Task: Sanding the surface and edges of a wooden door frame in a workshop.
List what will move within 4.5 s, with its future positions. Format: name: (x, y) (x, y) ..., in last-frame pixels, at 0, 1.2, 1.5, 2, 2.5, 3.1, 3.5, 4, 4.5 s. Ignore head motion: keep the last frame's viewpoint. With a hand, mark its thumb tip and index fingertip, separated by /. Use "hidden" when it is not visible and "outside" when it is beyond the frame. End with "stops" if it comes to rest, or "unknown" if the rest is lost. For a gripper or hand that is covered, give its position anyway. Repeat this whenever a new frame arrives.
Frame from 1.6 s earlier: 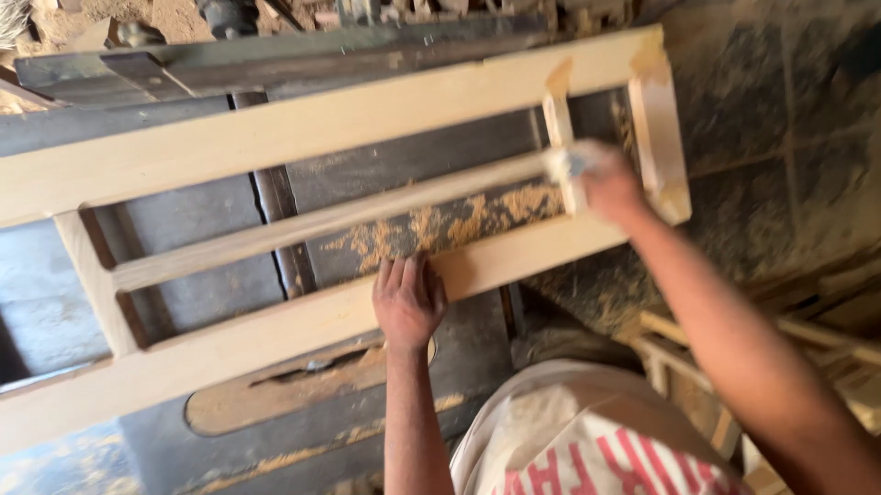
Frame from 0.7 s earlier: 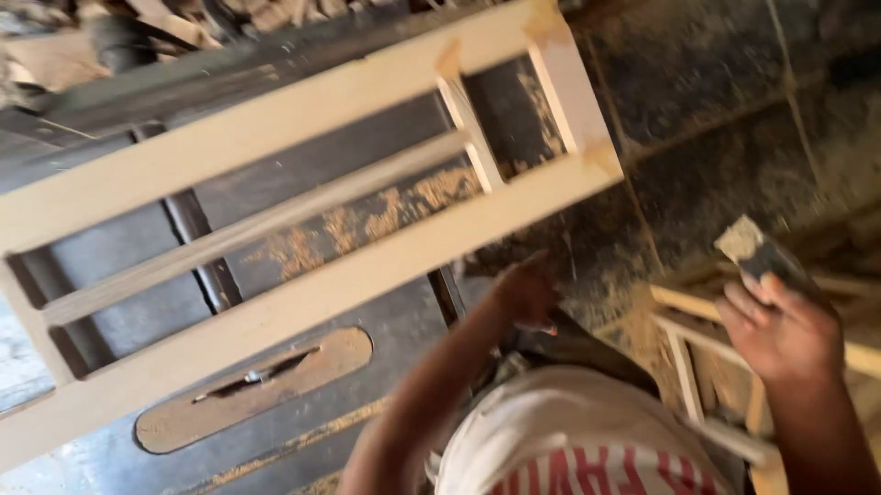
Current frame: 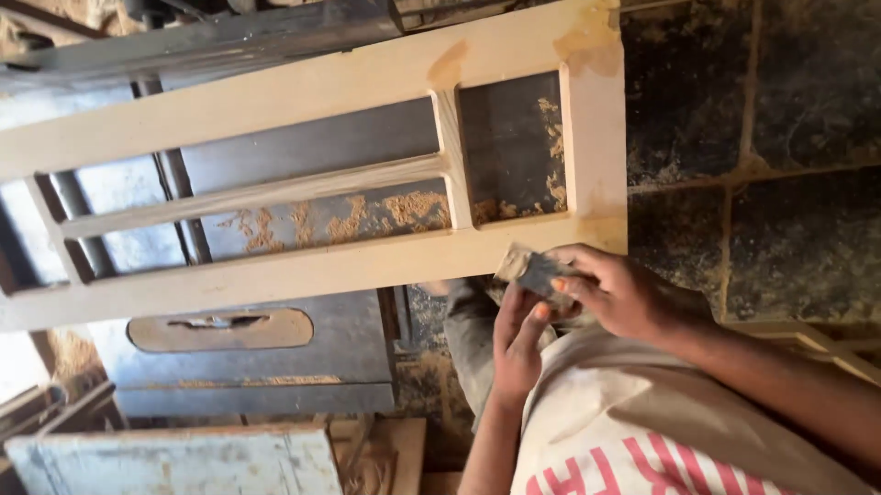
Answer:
flat metal putty scraper: (538, 274) (495, 320) (539, 356) (502, 347) (511, 361) (516, 349) (506, 306) (460, 270) (464, 271)
left hand: (544, 309)/(543, 273) (510, 342)/(481, 311) (559, 380)/(527, 354) (511, 349)/(478, 341) (519, 361)/(499, 347) (524, 352)/(504, 337) (518, 310)/(492, 296) (475, 269)/(462, 257) (474, 268)/(457, 256)
right hand: (560, 284)/(549, 262) (506, 275)/(483, 263) (490, 278)/(448, 268) (508, 279)/(459, 273) (508, 268)/(487, 266) (538, 269)/(506, 258) (549, 232)/(515, 217) (549, 225)/(504, 211) (539, 221)/(506, 217)

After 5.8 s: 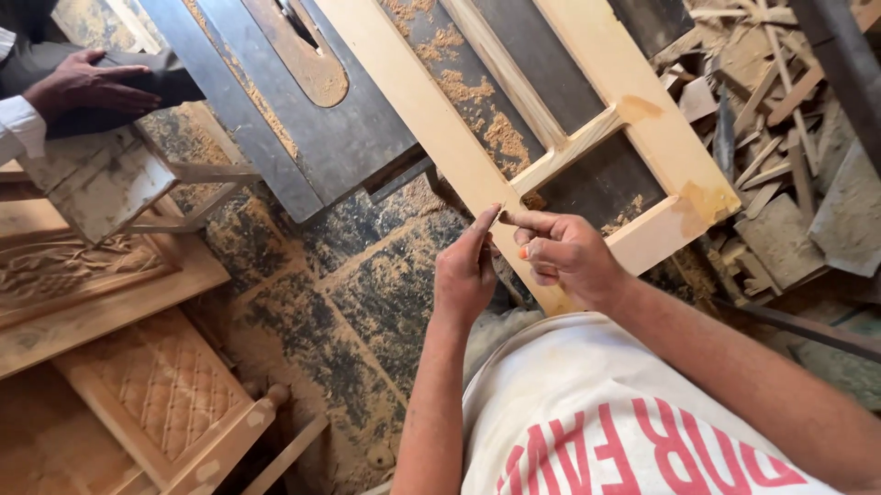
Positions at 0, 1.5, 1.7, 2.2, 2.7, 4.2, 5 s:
flat metal putty scraper: (489, 234) (450, 283) (451, 282) (450, 287) (446, 297) stops
left hand: (485, 244)/(494, 204) (448, 298)/(454, 265) (448, 297)/(455, 265) (450, 300)/(455, 271) (448, 308)/(443, 276) (447, 308)/(446, 282) (450, 309)/(446, 283)
right hand: (526, 249)/(501, 219) (549, 257)/(533, 226) (540, 253)/(530, 222) (568, 224)/(552, 202) (546, 218)/(529, 203) (558, 204)/(543, 151) (583, 237)/(569, 206)

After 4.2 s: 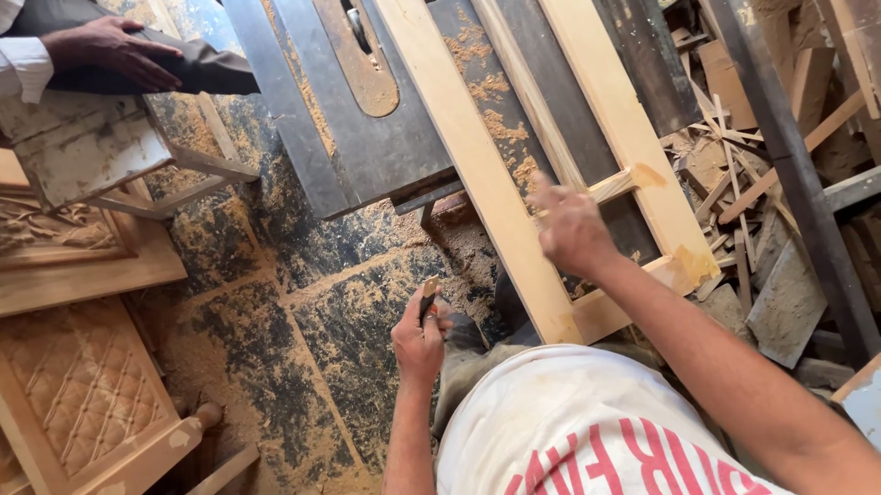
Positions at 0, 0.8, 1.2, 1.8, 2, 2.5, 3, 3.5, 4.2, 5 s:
flat metal putty scraper: (427, 300) (428, 302) (434, 302) (438, 299) (439, 303) (471, 279) (486, 286) (467, 268) (419, 231) (437, 242)
left hand: (429, 309)/(432, 282) (431, 311)/(431, 283) (435, 314)/(435, 283) (437, 311)/(441, 283) (441, 311)/(444, 281) (473, 291)/(480, 282) (484, 290)/(501, 291) (501, 352)/(518, 337) (439, 444)/(443, 425) outside
right hand: (552, 224)/(548, 173) (566, 259)/(557, 229) (549, 269)/(557, 227) (549, 259)/(536, 217) (550, 255)/(534, 217) (551, 245)/(535, 221) (498, 300)/(491, 266) (479, 281)/(463, 257) (452, 226)/(421, 237) (465, 252)/(443, 250)

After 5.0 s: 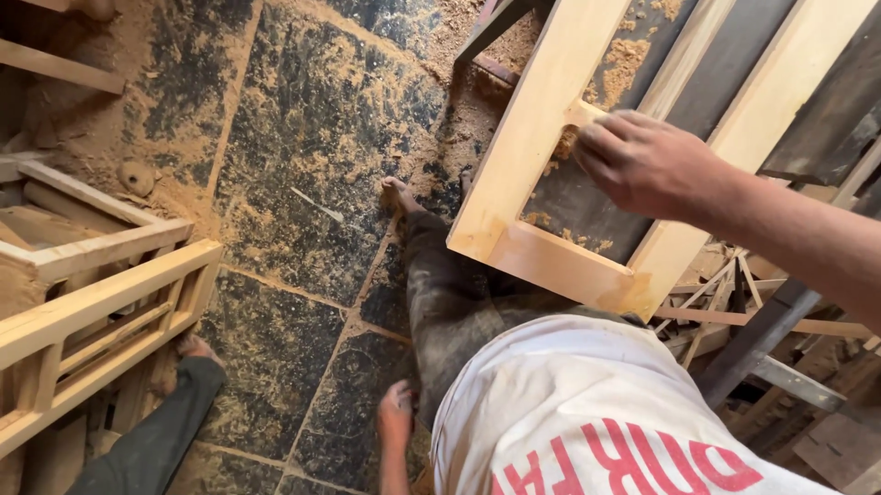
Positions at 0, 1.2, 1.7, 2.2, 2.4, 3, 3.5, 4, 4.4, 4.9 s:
flat metal putty scraper: (580, 133) (577, 141) (576, 118) (570, 163) (556, 74) (546, 167) (548, 152) (554, 69) (547, 193) hidden
left hand: (405, 397)/(404, 382) (391, 344)/(403, 349) (369, 350)/(371, 340) (412, 361)/(412, 348) (411, 358)/(412, 344) (408, 340)/(408, 328) (395, 335)/(395, 320) (399, 329)/(398, 318) (419, 287)/(414, 268) (537, 199)/(514, 158)
right hand: (603, 166)/(579, 146) (613, 169)/(577, 150) (588, 151)/(570, 121) (597, 166)/(557, 153) (563, 114)/(547, 80) (562, 177)/(547, 153) (563, 172)/(548, 143) (556, 94)/(547, 64) (547, 214)/(545, 192) (583, 285)/(564, 256)

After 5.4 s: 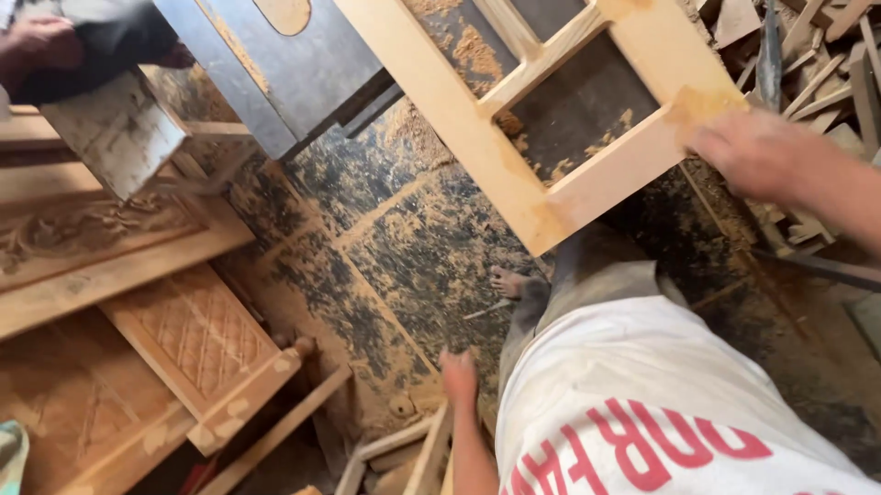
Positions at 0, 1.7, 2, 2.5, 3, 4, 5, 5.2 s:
left hand: (466, 351)/(445, 346) outside outside outside outside outside outside outside
right hand: (714, 152)/(691, 145) outside outside outside outside outside outside outside

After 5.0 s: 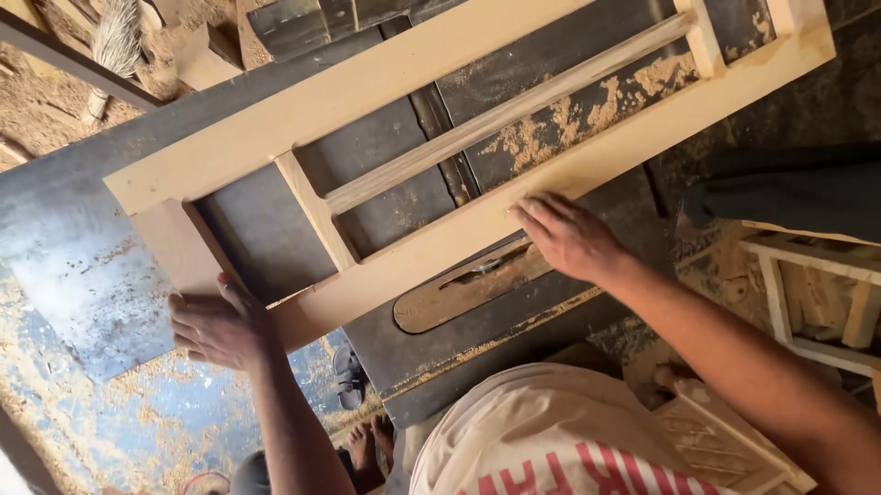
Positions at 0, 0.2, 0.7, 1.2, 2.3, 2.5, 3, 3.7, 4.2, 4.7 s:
flat metal putty scraper: (523, 208) (531, 206) (505, 211) (565, 204) (541, 186) (530, 194) (601, 164) (403, 284) (442, 262) (378, 295)
left hand: (218, 269)/(166, 297) (218, 268)/(171, 293) (224, 275)/(174, 302) (227, 273)/(173, 300) (235, 285)/(185, 311) (241, 286)/(186, 309) (370, 315)/(344, 285) (374, 379)/(369, 365) (165, 425)/(151, 416) (136, 419)/(117, 405)
right hand: (534, 227)/(517, 201) (553, 217)/(531, 195) (514, 232)/(508, 209) (575, 224)/(564, 196) (556, 206)/(548, 172) (533, 224)/(530, 187) (590, 184)/(585, 156) (430, 308)/(406, 287) (440, 298)/(412, 260) (394, 319)/(383, 289)

